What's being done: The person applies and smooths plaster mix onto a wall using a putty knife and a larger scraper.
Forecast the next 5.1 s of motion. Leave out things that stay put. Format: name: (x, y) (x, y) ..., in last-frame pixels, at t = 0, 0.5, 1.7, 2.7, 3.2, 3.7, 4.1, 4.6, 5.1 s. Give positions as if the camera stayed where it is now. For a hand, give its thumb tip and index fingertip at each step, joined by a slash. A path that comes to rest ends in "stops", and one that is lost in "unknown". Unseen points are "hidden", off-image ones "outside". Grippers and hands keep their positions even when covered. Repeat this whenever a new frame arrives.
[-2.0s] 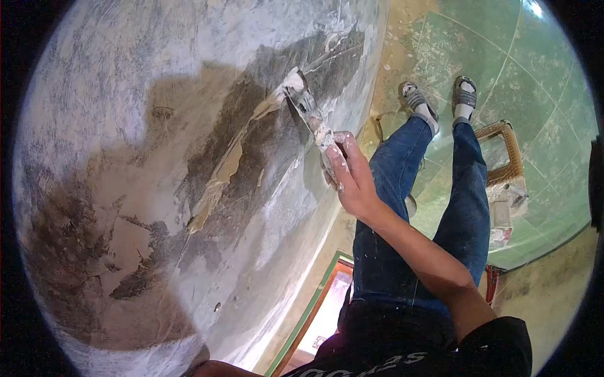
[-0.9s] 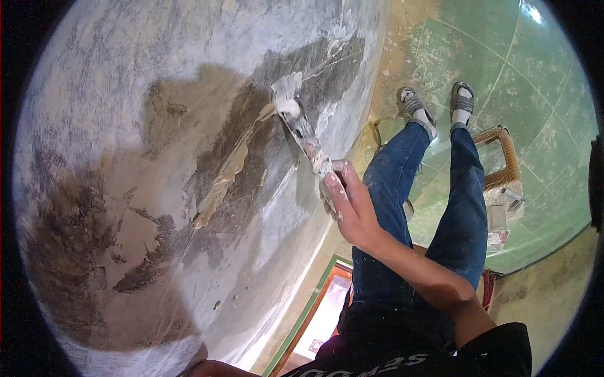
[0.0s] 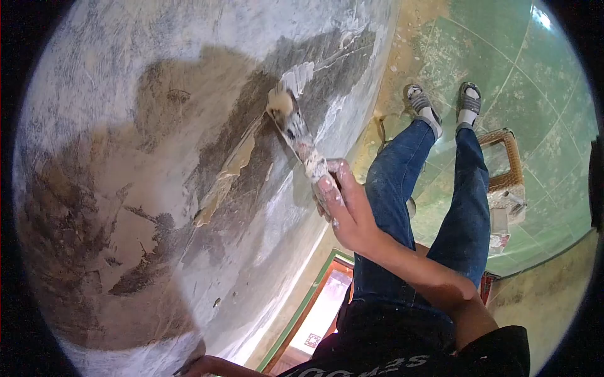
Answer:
plaster-covered putty knife: (310, 158) (310, 165) (300, 172) (299, 175) (294, 189) (293, 210) (307, 188) (322, 183) (334, 169)
left hand: (180, 376)/outside (174, 374)/outside outside (179, 373)/outside (164, 370)/(165, 374) (179, 376)/outside outside outside (176, 376)/outside
right hand: (323, 182)/(319, 175) (321, 193)/(316, 186) (301, 204)/(307, 171) (303, 208)/(305, 177) (301, 215)/(302, 187) (296, 239)/(297, 211) (309, 218)/(314, 192) (326, 211)/(330, 188) (335, 197)/(334, 175)

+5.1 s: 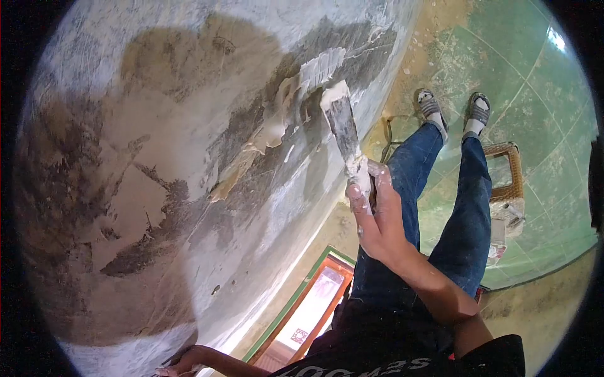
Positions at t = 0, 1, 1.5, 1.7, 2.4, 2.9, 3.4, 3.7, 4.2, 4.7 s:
plaster-covered putty knife: (354, 158) (364, 137) (367, 132) (362, 126) (400, 108) (358, 113) (358, 107) (365, 101) (380, 89) (374, 91)
right hand: (352, 187)/(353, 165) (366, 163)/(368, 146) (375, 154)/(376, 138) (369, 152)/(369, 137) (392, 138)/(403, 110) (359, 151)/(361, 130) (356, 145)/(363, 123) (365, 140)/(372, 117) (378, 119)/(383, 102) (366, 127)/(369, 118)

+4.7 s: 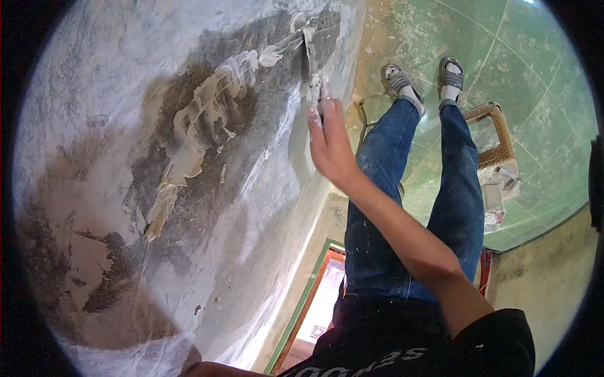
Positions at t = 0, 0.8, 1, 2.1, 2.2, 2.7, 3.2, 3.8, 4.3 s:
plaster-covered putty knife: (315, 81) (319, 85) (313, 91) (319, 95) (342, 82) (349, 74) (351, 72) (340, 60) (380, 54)
right hand: (314, 122)/(316, 111) (316, 121)/(321, 101) (313, 125)/(317, 102) (317, 120)/(328, 95) (329, 100)/(340, 80) (342, 88)/(348, 75) (346, 86)/(354, 71) (331, 81)/(343, 61) (387, 68)/(381, 60)

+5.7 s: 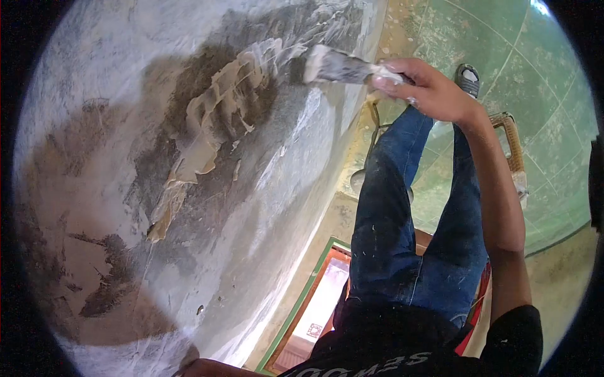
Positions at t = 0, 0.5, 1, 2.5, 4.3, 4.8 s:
plaster-covered putty knife: (370, 73) (334, 56) (266, 138) (290, 136) (384, 52) (373, 54)
right hand: (382, 84)/(374, 78) (350, 62)/(344, 45) (314, 137)/(307, 95) (321, 146)/(321, 123) (389, 62)/(389, 75) (376, 66)/(375, 74)

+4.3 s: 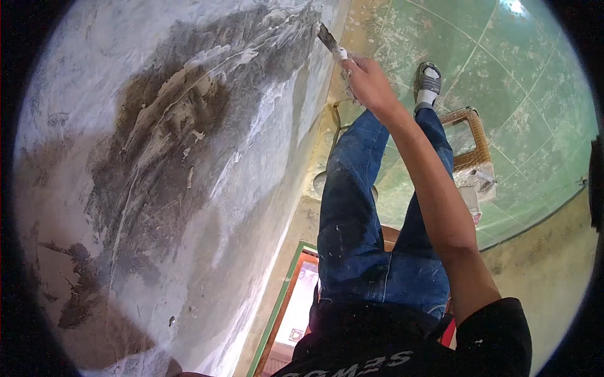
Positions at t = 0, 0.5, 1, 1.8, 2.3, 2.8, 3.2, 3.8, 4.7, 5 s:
plaster-covered putty knife: (339, 53) (327, 55) (314, 57) (275, 93) (230, 127) (231, 224) (361, 49) (341, 31) (257, 79) (283, 129)
right hand: (343, 63)/(344, 75) (329, 67)/(329, 75) (312, 70)/(310, 82) (253, 116)/(263, 115) (213, 192)/(227, 134) (258, 299)/(245, 228) (368, 56)/(363, 52) (349, 32)/(342, 28) (292, 87)/(287, 67) (322, 150)/(308, 120)

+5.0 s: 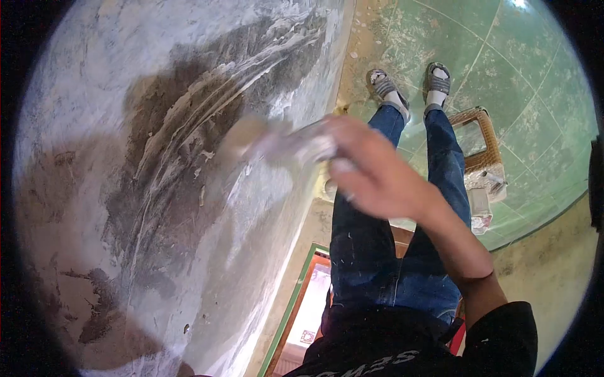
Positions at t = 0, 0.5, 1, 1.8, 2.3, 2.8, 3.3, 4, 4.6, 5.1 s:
plaster-covered putty knife: (293, 146) (362, 45) (322, 45) hidden hidden hidden hidden hidden hidden hidden
right hand: (332, 166)/(317, 136) (366, 49)/(369, 54) (331, 46)/(331, 50) unknown

